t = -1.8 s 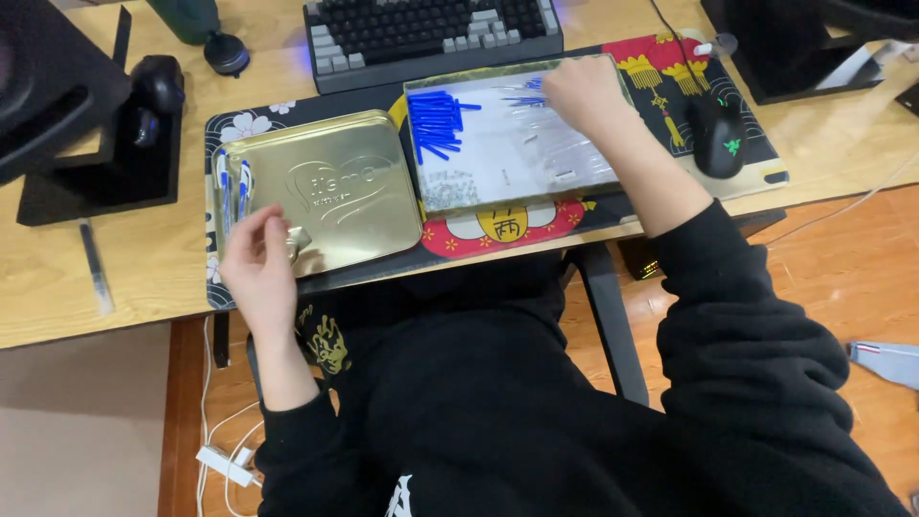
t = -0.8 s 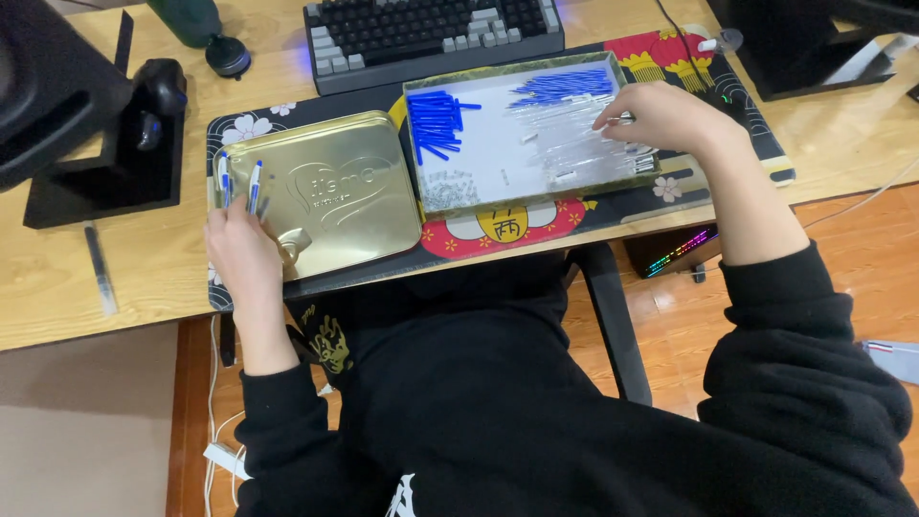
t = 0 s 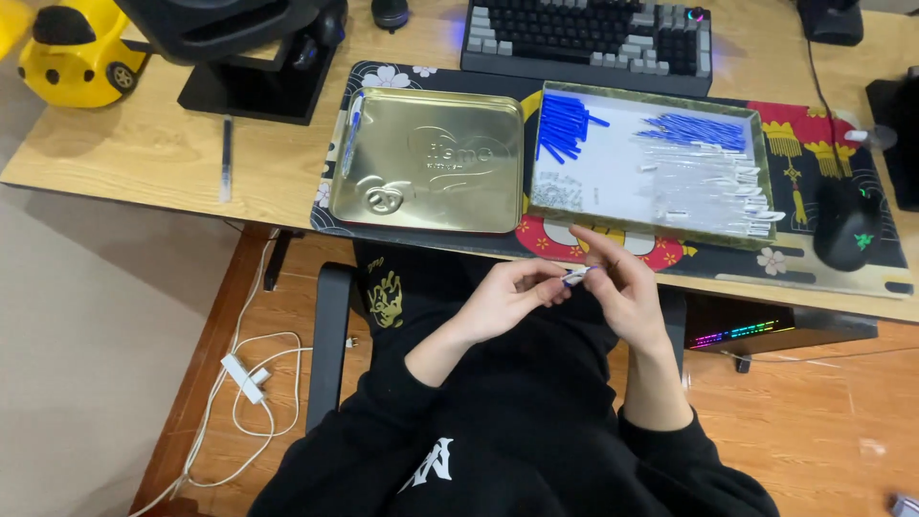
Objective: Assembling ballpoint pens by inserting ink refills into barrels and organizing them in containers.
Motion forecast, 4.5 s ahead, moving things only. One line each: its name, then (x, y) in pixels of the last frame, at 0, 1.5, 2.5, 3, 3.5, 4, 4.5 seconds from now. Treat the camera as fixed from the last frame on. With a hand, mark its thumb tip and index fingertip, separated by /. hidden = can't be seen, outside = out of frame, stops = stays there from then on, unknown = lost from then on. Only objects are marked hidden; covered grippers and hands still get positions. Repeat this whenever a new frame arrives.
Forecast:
clear pen barrel with white clip: (569, 280) (538, 260) (551, 279) (548, 277) (483, 249) (497, 264) (554, 230)
blue pen plunger: (590, 269) (511, 256) (553, 280) (600, 273) (607, 128) hidden hidden
left hand: (561, 283)/(571, 276) (535, 260)/(536, 247) (564, 282)/(566, 269) (562, 281)/(558, 279) (497, 235)/(516, 243) (505, 230)/(532, 233) (484, 220)/(512, 211)
right hand: (586, 266)/(577, 231) (567, 270)/(548, 270) (562, 276)/(558, 263) (615, 268)/(615, 271) (600, 130)/(600, 126) (570, 97)/(568, 97) (554, 261)/(559, 237)

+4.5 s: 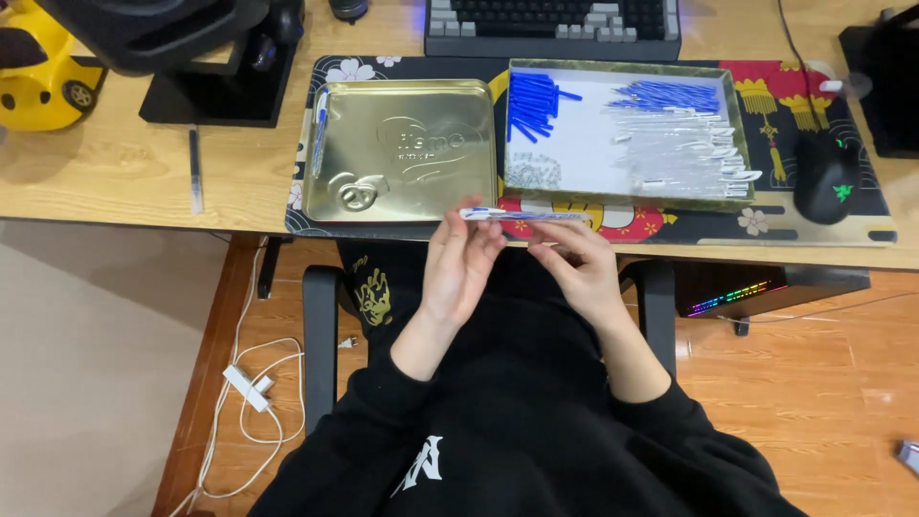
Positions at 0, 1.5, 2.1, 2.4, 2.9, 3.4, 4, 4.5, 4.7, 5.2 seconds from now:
clear pen barrel with white clip: (520, 215) hidden (513, 194) (589, 168) (695, 132) hidden hidden hidden hidden hidden
clear pen barrel with white clip: (319, 132) (319, 132) (319, 132) (319, 132) (319, 132) (319, 132) (323, 130) (342, 130) (372, 122) (552, 245)
blue pen plunger: hidden hidden hidden hidden hidden hidden hidden hidden (385, 86) (578, 232)
thin blue ink refill: (528, 215) (521, 211) (492, 205) (649, 89) hidden hidden hidden hidden hidden hidden
thin dark metal pin tool: hidden hidden hidden hidden (724, 122) hidden hidden hidden (805, 174) (722, 206)
left hand: (453, 212)/(481, 200) (528, 243)/(535, 239) (523, 238)/(531, 224) (512, 225)/(522, 203) (476, 206)/(485, 185) (375, 148)/(378, 137) (358, 153)/(344, 143) (343, 151)/(335, 129) (367, 171)/(367, 114) (532, 257)/(543, 239)
right hand: (528, 246)/(530, 221) (545, 146)/(557, 152) (509, 227)/(506, 225) (658, 88)/(677, 92) (700, 143)/(701, 133) (704, 98)/(717, 122) (762, 136)/(728, 183) (873, 125)/(823, 166) (867, 129)/(802, 153) (596, 214)/(579, 206)

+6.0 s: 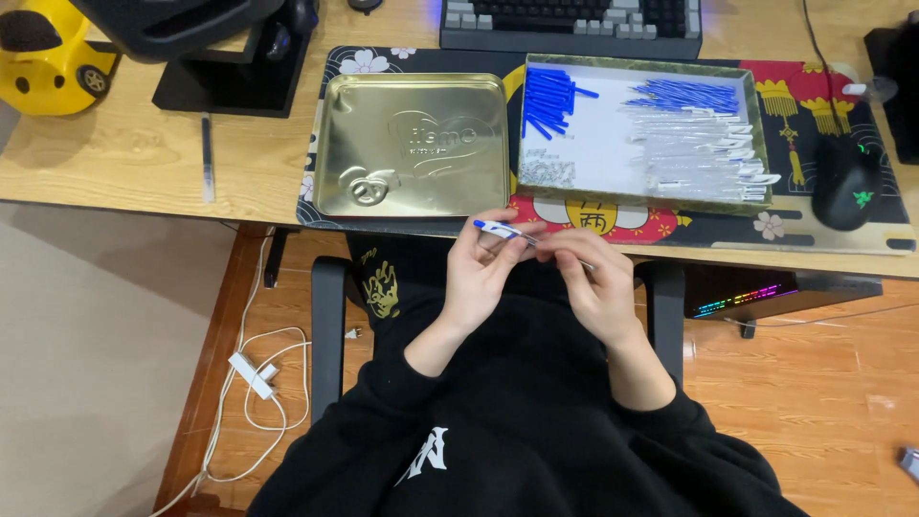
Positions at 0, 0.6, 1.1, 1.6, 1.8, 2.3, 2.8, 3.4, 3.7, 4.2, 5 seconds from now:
clear pen barrel with white clip: (510, 233) (513, 242) (521, 250) (522, 250) (545, 262) (552, 264) (517, 242) (527, 250) (546, 261) (521, 260) (529, 252)
blue pen plunger: (478, 224) (487, 238) (501, 249) (515, 244) (545, 261) (517, 248) (487, 235) (505, 246) (559, 256) (596, 242) (557, 111)
thin dark metal pin tool: (583, 263) hidden hidden (633, 247) hidden hidden hidden hidden hidden hidden hidden
left hand: (521, 238)/(515, 218) (528, 244)/(523, 229) (539, 256)/(532, 238) (543, 257)/(536, 240) (548, 266)/(548, 251) (558, 270)/(558, 256) (527, 250)/(518, 226) (538, 254)/(533, 236) (554, 270)/(554, 246) (542, 258)/(559, 245) (546, 257)/(559, 243)
right hand: (557, 246)/(536, 247) (552, 249)/(532, 254) (560, 254)/(535, 260) (621, 246)/(586, 272) (543, 266)/(533, 243) (562, 252)/(547, 249) (553, 264)/(539, 257) (567, 261)/(550, 270) (576, 255)/(552, 242) (623, 227)/(615, 229) (553, 106)/(554, 104)

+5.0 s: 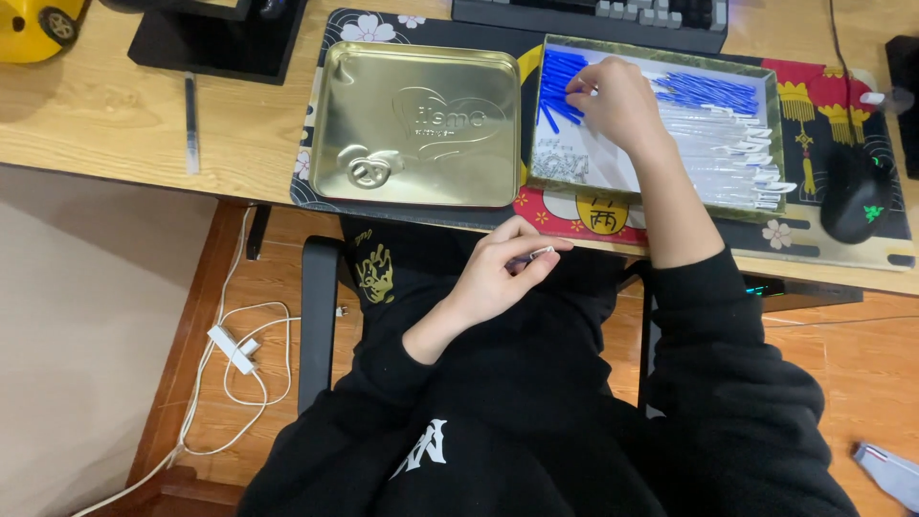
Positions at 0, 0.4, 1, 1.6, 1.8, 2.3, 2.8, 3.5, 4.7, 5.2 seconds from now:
clear pen barrel with white clip: (540, 254) (537, 271) (563, 232) (702, 108) (754, 108) (686, 125) (557, 124) (567, 109) hidden hidden
thin blue ink refill: hidden hidden (563, 232) (575, 227) (568, 216) (572, 211) (525, 179) (570, 106) hidden hidden
thin dark metal pin tool: hidden hidden hidden (639, 180) hidden hidden hidden hidden hidden (550, 252)
left hand: (555, 259)/(569, 245) (543, 257)/(557, 233) (523, 230)/(531, 219) (556, 260)/(563, 243) (549, 252)/(558, 236) (548, 251)/(556, 234) (518, 224)/(528, 207) (515, 216)/(519, 188) (534, 228)/(549, 211) (554, 260)/(579, 256)
right hand: (568, 95)/(568, 93) (557, 164)/(546, 159) (538, 240)/(543, 225) (667, 138)/(656, 126) (717, 135)/(703, 133) (605, 164)/(605, 154) (566, 154)/(567, 152) (593, 113)/(607, 124) (630, 211)/(607, 197) (701, 183)/(691, 157)

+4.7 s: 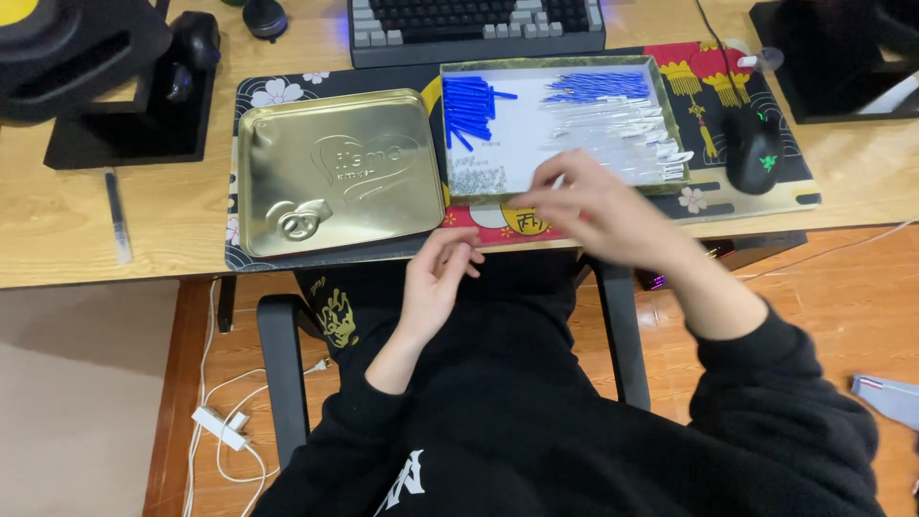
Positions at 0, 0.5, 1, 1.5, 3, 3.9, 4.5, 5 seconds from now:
thin dark metal pin tool: hidden (481, 266) (481, 251) (483, 258) (532, 281) hidden hidden hidden
left hand: (464, 246)/(474, 228) (485, 273)/(508, 263) (490, 268)/(500, 248) (489, 271)/(506, 254) (355, 197)/(346, 189) (453, 214)/(461, 180) (432, 232)/(426, 231) (447, 237)/(450, 220)
right hand: (539, 212)/(515, 205) (602, 173)/(587, 151) (728, 145)/(759, 118) (732, 151)/(757, 122) (547, 243)/(539, 274) (722, 119)/(724, 106) (546, 202)/(549, 199) (543, 224)/(536, 197)

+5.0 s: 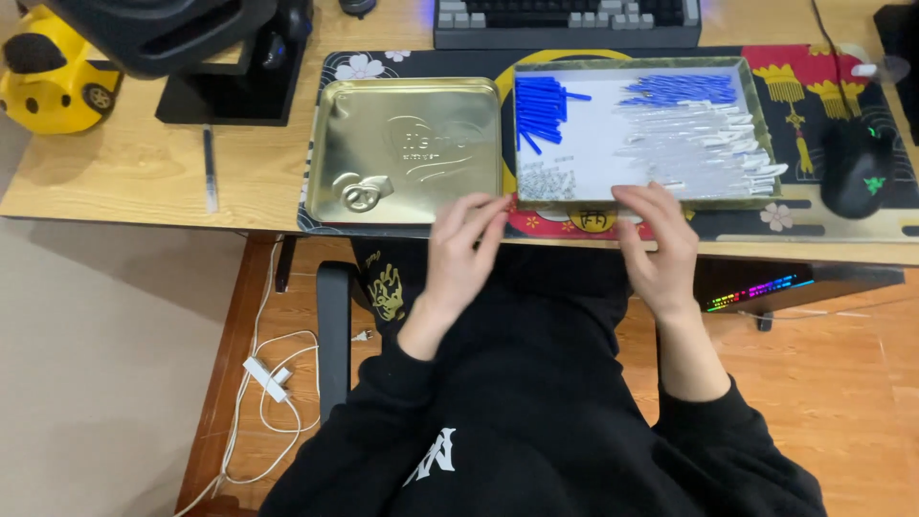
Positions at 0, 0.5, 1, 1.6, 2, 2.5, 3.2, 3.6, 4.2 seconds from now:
left hand: (509, 221)/(515, 203) (515, 234)/(540, 180) (592, 272)/(609, 318) (553, 324)/(591, 340) (522, 321)/(534, 227) (583, 286)/(561, 208) (540, 264)/(556, 263) (545, 266)/(559, 266) (550, 268)/(561, 268)
right hand: (610, 218)/(607, 190) (546, 336)/(518, 254) (529, 341)/(527, 371) (570, 370)/(533, 330) (733, 330)/(745, 219) (656, 280)/(601, 239) (622, 276)/(582, 279) (624, 276)/(585, 278) (616, 278)/(580, 282)

